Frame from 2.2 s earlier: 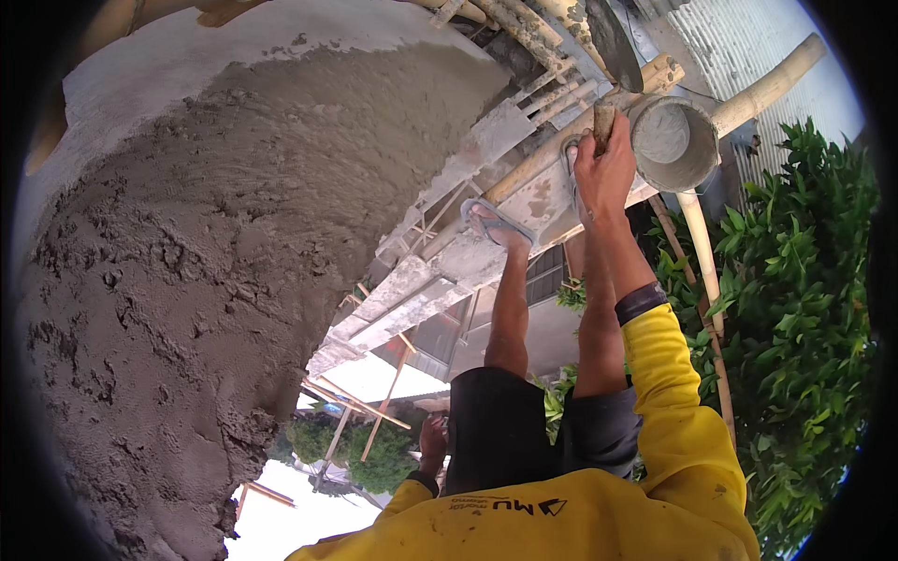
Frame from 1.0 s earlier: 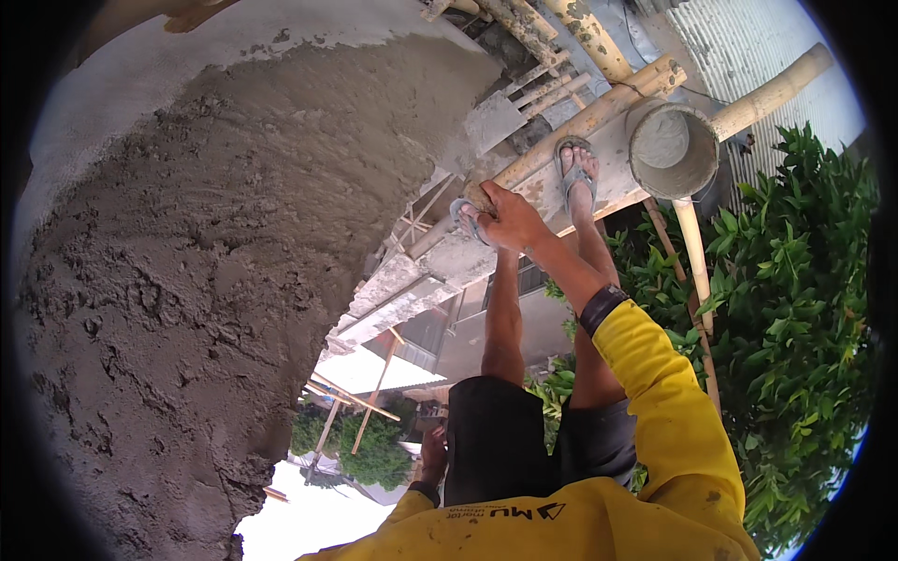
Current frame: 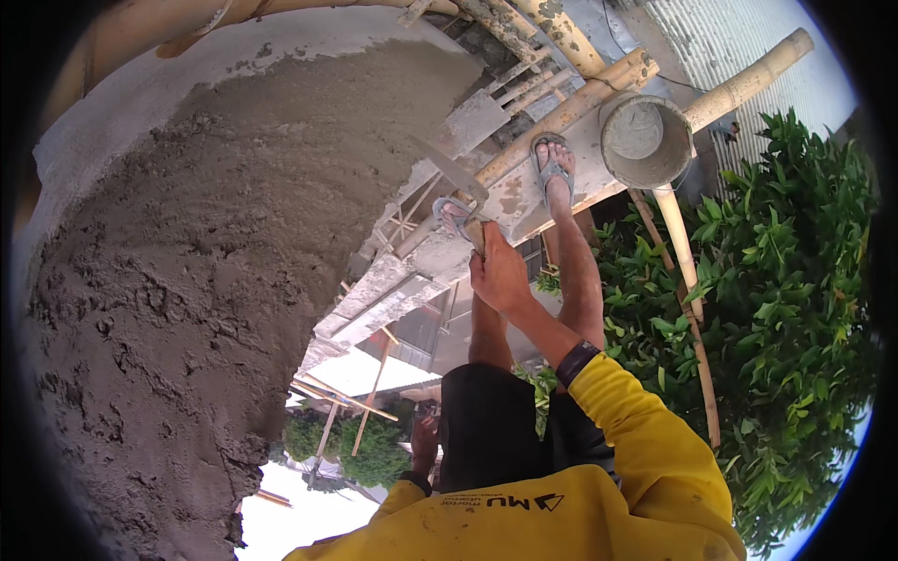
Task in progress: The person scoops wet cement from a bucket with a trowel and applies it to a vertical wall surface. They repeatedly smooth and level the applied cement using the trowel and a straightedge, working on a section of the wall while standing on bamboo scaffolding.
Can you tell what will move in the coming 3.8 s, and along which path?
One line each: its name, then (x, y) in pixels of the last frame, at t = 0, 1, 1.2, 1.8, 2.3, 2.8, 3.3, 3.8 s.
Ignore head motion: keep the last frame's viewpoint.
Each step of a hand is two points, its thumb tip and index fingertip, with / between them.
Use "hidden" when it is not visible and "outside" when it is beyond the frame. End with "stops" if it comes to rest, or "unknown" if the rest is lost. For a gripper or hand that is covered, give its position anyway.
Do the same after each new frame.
pointed steel trowel with wooden handle: (469, 189) (717, 174) (713, 152) (709, 256) (612, 378) (445, 455) (572, 292) (585, 248)
round grey cement bucket: (645, 142) (645, 142) (645, 142) (598, 236) (543, 309) (524, 288) (514, 269) (513, 259)
left hand: (426, 425)/(429, 417) (481, 284)/(473, 268) (489, 286)/(482, 272) (486, 240)/(478, 222) (517, 350)/(482, 289) (469, 306)/(432, 293) (450, 340)/(433, 326) (461, 327)/(439, 316)
right hand: (477, 257)/(485, 236) (685, 183)/(688, 180) (689, 172)/(686, 169) (664, 326)/(659, 282) (523, 430)/(533, 412) (410, 470)/(417, 451) (623, 340)/(631, 334) (598, 271)/(605, 258)

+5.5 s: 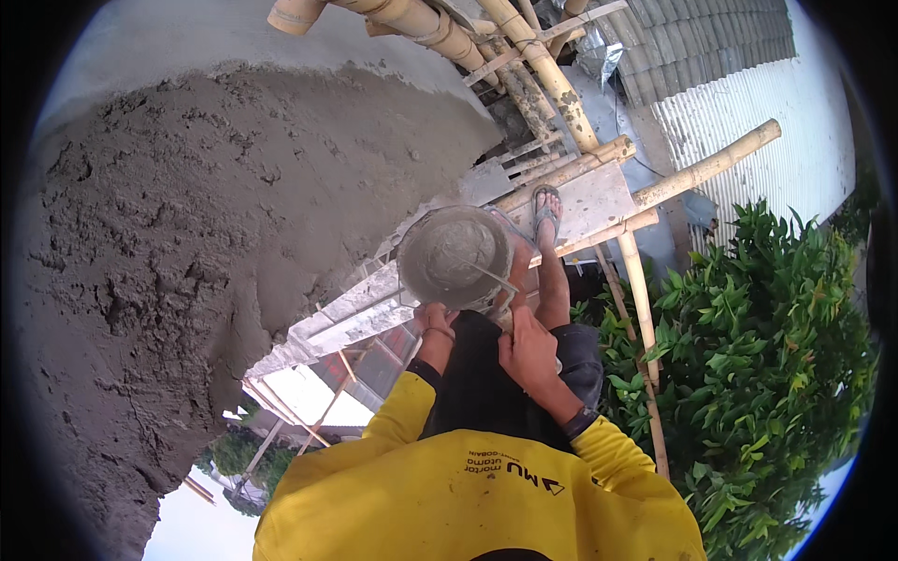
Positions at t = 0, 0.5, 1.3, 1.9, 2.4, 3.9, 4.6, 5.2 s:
pointed steel trowel with wooden handle: (501, 285) (526, 248) (627, 189) (493, 272) (539, 229) (546, 251) (541, 231) (690, 156)
round grey cement bucket: (455, 258) (493, 253) (474, 237) (463, 258) (506, 231) (491, 244) (518, 212) (484, 241)
left hand: (438, 302)/(434, 296) (452, 290)/(446, 280) (447, 281)/(437, 269) (439, 300)/(430, 292) (472, 271)/(460, 260) (466, 285)/(457, 279) (471, 249)/(463, 238) (453, 280)/(443, 278)
right hand: (508, 334)/(513, 313) (533, 273)/(540, 261) (608, 251)/(609, 236) (491, 318)/(496, 292) (547, 253)/(555, 242) (563, 301)/(567, 281) (560, 269)/(561, 256) (615, 199)/(625, 181)

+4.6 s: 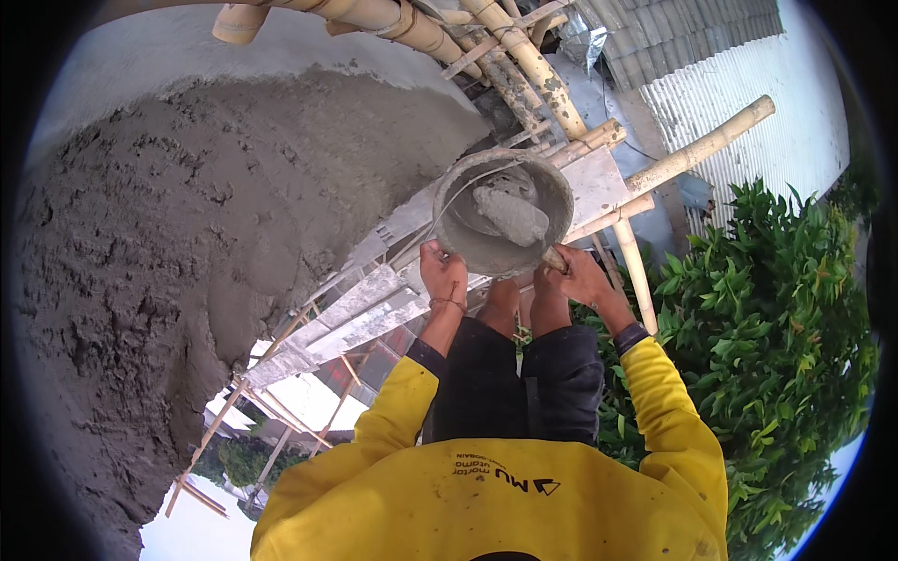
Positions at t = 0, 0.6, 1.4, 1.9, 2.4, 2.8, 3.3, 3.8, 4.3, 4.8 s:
pointed steel trowel with wooden handle: (528, 231) (684, 139) (545, 238) (525, 223) (630, 119) (388, 180) (540, 235) (536, 219) (561, 100) (384, 90)
round grey cement bucket: (502, 212) (470, 245) (492, 229) (489, 204) (460, 257) (434, 278) (495, 224) (494, 210) (456, 278) (446, 291)
left hand: (454, 255)/(445, 244) (440, 287)/(431, 286) (456, 271)/(443, 266) (455, 255)/(444, 245) (433, 300)/(424, 299) (433, 322)/(421, 313) (462, 269)/(449, 265) (462, 260)/(452, 253) (431, 316)/(422, 315) (432, 339)/(421, 334)
right hand: (550, 271)/(550, 257) (602, 193)/(613, 172) (557, 253)/(566, 246) (543, 261)/(547, 246) (571, 167)/(587, 150) (421, 262)/(418, 224) (544, 256)/(553, 241) (555, 266)/(550, 254) (499, 148)/(522, 127) (388, 126)/(398, 108)

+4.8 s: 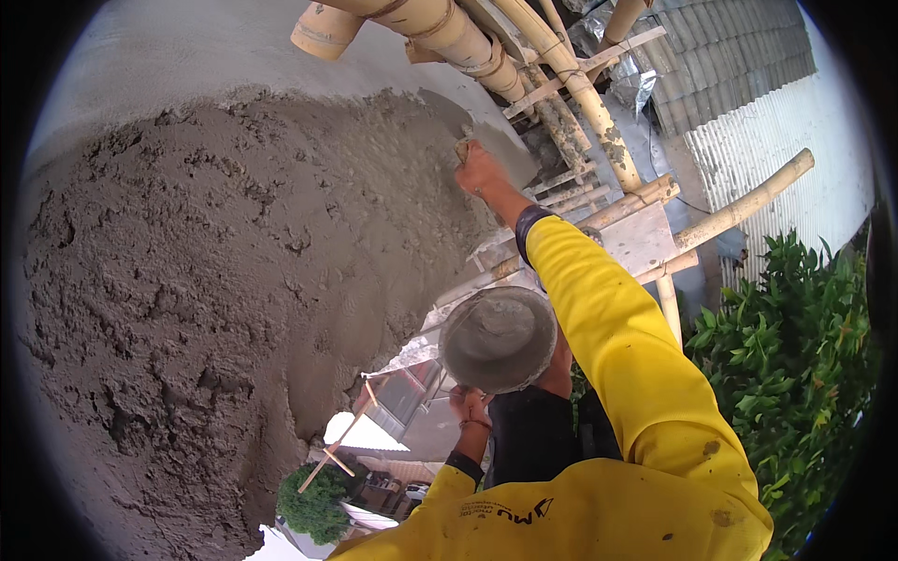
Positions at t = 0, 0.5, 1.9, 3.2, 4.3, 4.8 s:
pointed steel trowel with wooden handle: (457, 129) (428, 155) (409, 113) (448, 256) (453, 177) (522, 237)
round grey cement bucket: (497, 339) (513, 337) (495, 334) (497, 315) (497, 328) (490, 319)
left hand: (478, 386)/(466, 379) (490, 381)/(478, 374) (478, 380)/(469, 373) (462, 371)/(455, 362) (474, 374)/(464, 365) (468, 365)/(459, 354)
right hand: (460, 168)/(470, 150) (448, 206)/(448, 184) (421, 156)/(427, 136) (472, 310)/(474, 268) (473, 224)/(471, 202) (551, 305)/(538, 288)

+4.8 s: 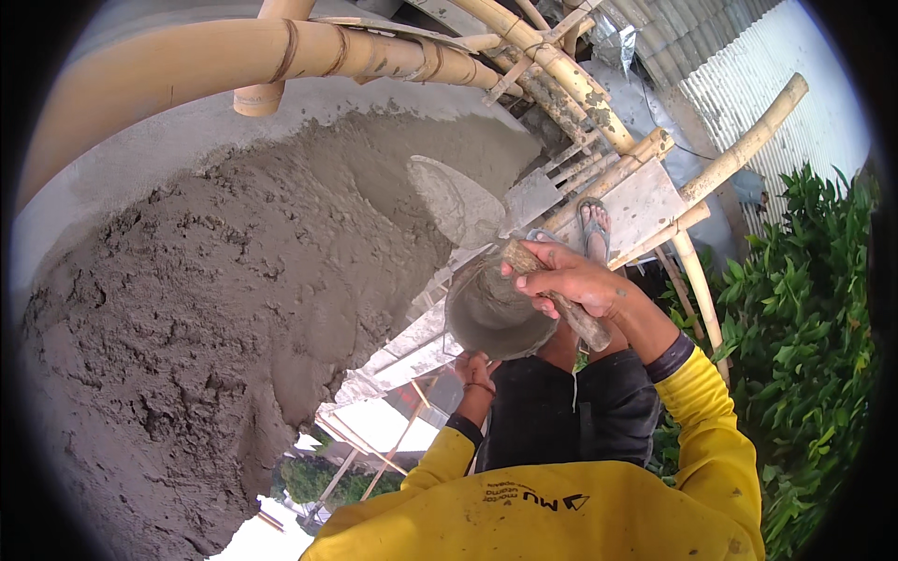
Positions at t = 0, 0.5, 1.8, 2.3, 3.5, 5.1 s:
pointed steel trowel with wooden handle: (480, 224) (587, 133) (436, 263) (750, 158) (469, 243) (724, 410)
round grey cement bucket: (500, 306) (501, 311) (499, 318) (500, 310) (500, 325) (427, 367)
left hand: (484, 354)/(475, 344) (483, 359)/(476, 353) (489, 361)/(480, 350) (481, 358)/(475, 353) (489, 367)/(486, 362) (435, 405)/(430, 406)
right hand: (519, 285)/(507, 270) (557, 197)/(578, 176) (477, 317)/(468, 297) (664, 176)/(686, 164) (488, 294)/(488, 269) (701, 428)/(702, 426)

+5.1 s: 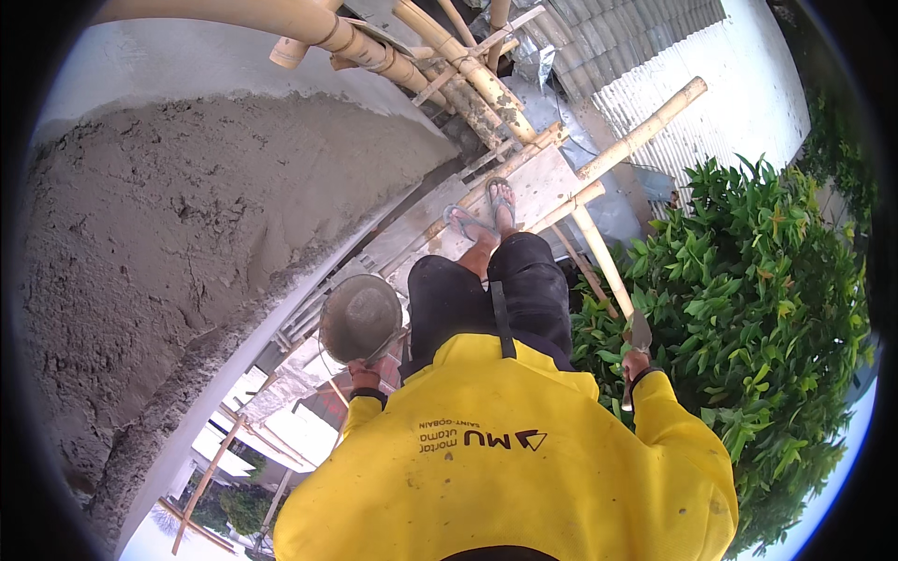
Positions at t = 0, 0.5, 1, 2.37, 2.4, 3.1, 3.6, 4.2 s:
pointed steel trowel with wooden handle: (638, 341) (593, 308) (605, 275) (534, 162) (523, 167) (441, 242) (443, 217) (435, 196)
round grey cement bucket: (361, 318) (370, 325) (366, 311) (393, 287) (395, 286) (431, 251) (430, 230) (445, 239)
left hand: (370, 353)/(365, 357) (382, 361)/(368, 355) (383, 349)/(368, 343) (398, 322)/(399, 327) (399, 324)/(403, 327) (435, 302)/(433, 303) (454, 271)/(453, 276) (465, 259)/(453, 271)
right hand: (620, 359)/(620, 358) (582, 327)/(578, 331) (593, 287)/(587, 292) (567, 195)/(571, 175) (559, 197)/(561, 178) (473, 238)/(452, 228) (472, 215)/(450, 214) (467, 175)/(439, 187)

